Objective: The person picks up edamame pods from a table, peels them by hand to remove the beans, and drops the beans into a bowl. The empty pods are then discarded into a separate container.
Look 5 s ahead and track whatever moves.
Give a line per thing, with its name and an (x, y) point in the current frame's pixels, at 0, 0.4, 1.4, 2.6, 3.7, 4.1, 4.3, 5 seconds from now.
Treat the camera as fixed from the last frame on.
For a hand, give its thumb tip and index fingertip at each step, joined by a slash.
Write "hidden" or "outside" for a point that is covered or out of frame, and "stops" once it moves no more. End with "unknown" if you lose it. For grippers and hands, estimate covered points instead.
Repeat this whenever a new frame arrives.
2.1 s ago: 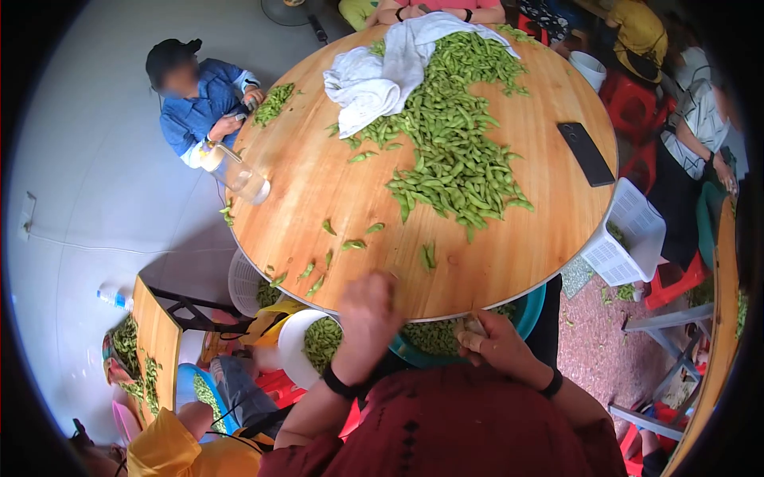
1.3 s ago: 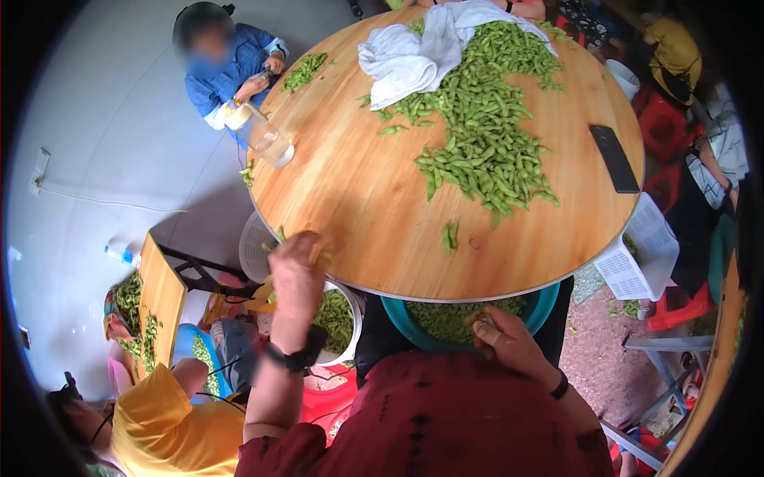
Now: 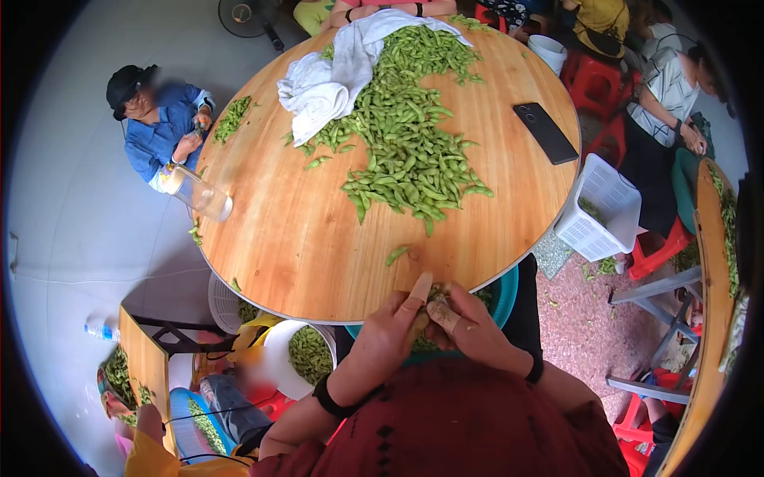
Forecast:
green edamame pod: (396, 254) (396, 254) (396, 254) (396, 254) (425, 294) (430, 311) (423, 313) (422, 305)
left hand: (419, 317)/(425, 285) (409, 310)/(421, 281) (412, 315)/(417, 299) (363, 349)/(362, 325) (412, 306)/(425, 283) (406, 314)/(426, 290) (414, 322)/(424, 295) (406, 309)/(410, 297)
right hand: (433, 306)/(425, 302) (437, 313)/(427, 306) (436, 319)/(431, 319) (434, 341)/(435, 329) (435, 315)/(430, 307) (429, 317)/(421, 309) (432, 314)/(416, 310) (424, 314)/(420, 314)

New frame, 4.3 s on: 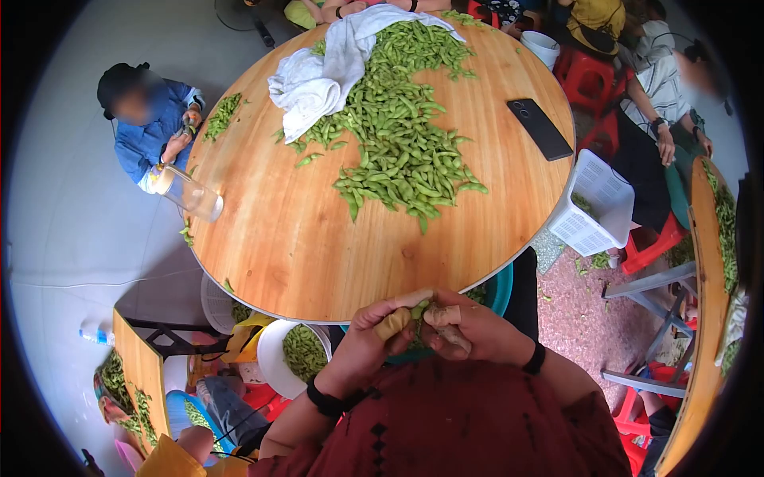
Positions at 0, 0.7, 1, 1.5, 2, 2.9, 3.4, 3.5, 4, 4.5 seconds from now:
pile of edamame pods: (400, 161) (400, 161) (400, 161) (400, 161) (400, 161) (400, 161) (394, 152) (400, 146) (418, 142) (435, 94)
left hand: (411, 322)/(420, 294) (402, 308)/(406, 296) (400, 311)/(403, 301) (413, 323)/(409, 320) (304, 334)/(292, 314) (353, 115)/(329, 103) (369, 151)/(361, 133) (388, 100)/(376, 79) (399, 130)/(406, 114) (438, 98)/(429, 83)
right hand: (429, 314)/(412, 309) (420, 313)/(416, 313) (418, 316)/(417, 317) (424, 311)/(432, 300) (422, 335)/(418, 329) (482, 239)/(483, 225) (481, 243)/(484, 231) stops

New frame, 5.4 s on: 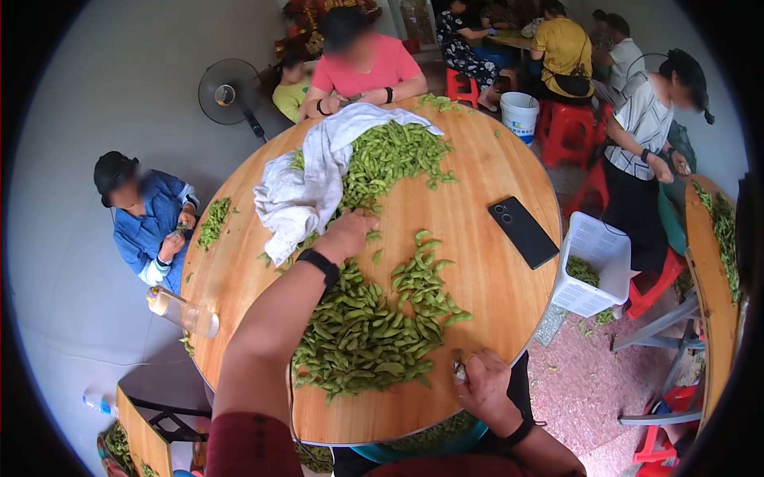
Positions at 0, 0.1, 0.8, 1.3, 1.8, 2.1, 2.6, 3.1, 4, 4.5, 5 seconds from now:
pile of edamame pods: (368, 332) (368, 332) (354, 351) (345, 333) (353, 330) stops
left hand: (361, 237)/(375, 223) (358, 264)/(373, 252) (388, 328)/(407, 297) (294, 332)/(284, 309) (331, 243)/(334, 238) (346, 221)/(350, 219) (322, 308)/(318, 297) (389, 449)/(402, 429) (400, 458)/(406, 435) (391, 447)/(399, 441) (405, 460)/(408, 452)
right hand: (459, 377)/(467, 371) (458, 376)/(466, 371) (436, 372)/(436, 345) (399, 415)/(386, 402) (398, 402)/(407, 400) (406, 405)/(413, 403) (398, 409)/(405, 393) (413, 453)/(412, 442) (416, 449)/(403, 448) (417, 450)/(416, 439) (418, 454)/(418, 447)

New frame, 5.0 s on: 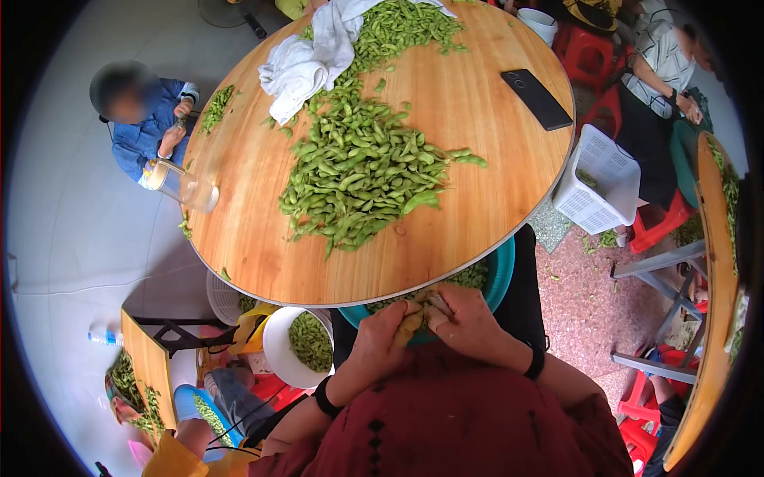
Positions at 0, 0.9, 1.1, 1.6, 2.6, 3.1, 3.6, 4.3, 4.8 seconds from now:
green edamame pod: (421, 305) (368, 326) hidden hidden hidden hidden hidden hidden hidden
green edamame pod: hidden hidden hidden (361, 273) (417, 293) (413, 298) (417, 293) (415, 307) (395, 322)
left hand: (414, 318)/(417, 308) (368, 339)/(359, 329) (316, 292)/(304, 283) (348, 290)/(350, 272) (393, 306)/(405, 277) (401, 312)/(402, 285) (402, 301)/(409, 290) (414, 326)/(395, 302) (403, 347)/(378, 314)
right hand: (429, 313)/(429, 304) (431, 321)/(431, 315) (439, 310)/(442, 301) (404, 293)/(393, 279) (421, 307)/(407, 301) (421, 299)/(412, 301) (425, 305)/(431, 299) (421, 324)/(421, 307) (404, 336)/(404, 323)

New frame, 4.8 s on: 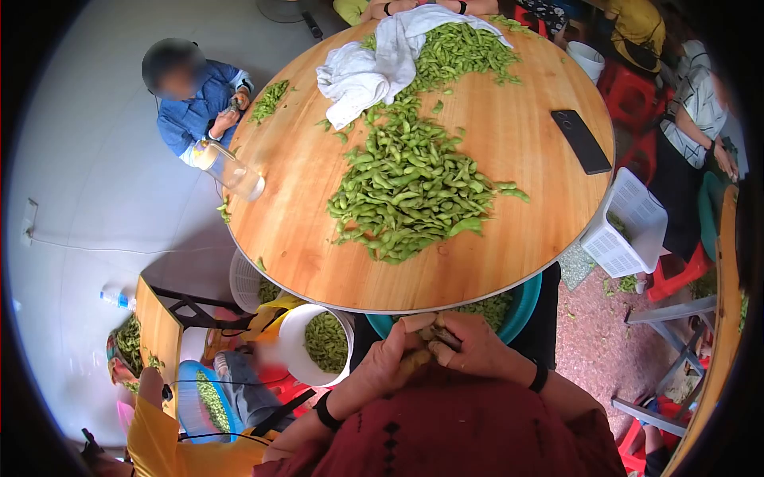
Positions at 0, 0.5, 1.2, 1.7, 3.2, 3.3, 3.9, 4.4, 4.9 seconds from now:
green edamame pod: hidden hidden (439, 236) (458, 282) (461, 319) (457, 322) (454, 337) (447, 338) (447, 327)
left hand: (429, 359)/(412, 325) (354, 306)/(356, 297) (419, 249)/(427, 225) (441, 303)/(459, 264) (445, 336)/(455, 319) (445, 339)/(454, 322) (442, 348)/(443, 331) (427, 342)/(426, 324) (428, 341)/(416, 316)
right hand: (433, 349)/(435, 337) (451, 343)/(448, 334) (468, 302)/(458, 296) (467, 305)/(459, 291) (462, 328)/(465, 308) (463, 329)/(461, 312) (462, 340)/(460, 323) (465, 342)/(454, 329) (458, 336)/(453, 330)

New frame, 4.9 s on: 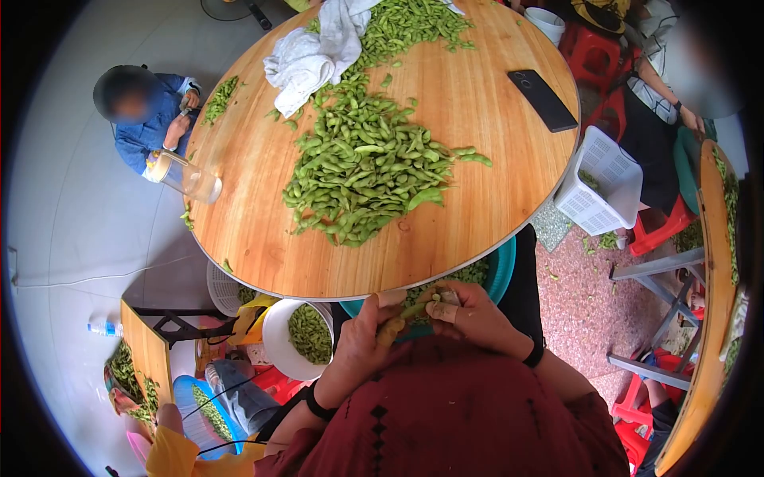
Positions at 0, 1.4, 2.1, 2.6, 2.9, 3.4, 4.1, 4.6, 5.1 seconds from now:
green edamame pod: hidden hidden (385, 212) (414, 250) (410, 244) (420, 295) (425, 298) (437, 308) (428, 313)
left hand: (400, 324)/(384, 299) (322, 297)/(317, 277) (376, 225)/(384, 205) (399, 269)/(411, 248) (393, 266)/(405, 230) (409, 315)/(420, 286) (409, 311)/(413, 296) (426, 330)/(426, 305) (428, 327)/(418, 306)
right hand: (430, 315)/(424, 309) (432, 287)/(428, 279) (426, 282)/(408, 273) (424, 266)/(409, 261) (421, 267)/(409, 258) (429, 300)/(415, 299) (426, 313)/(429, 296) (438, 311)/(438, 297) (430, 312)/(430, 308)

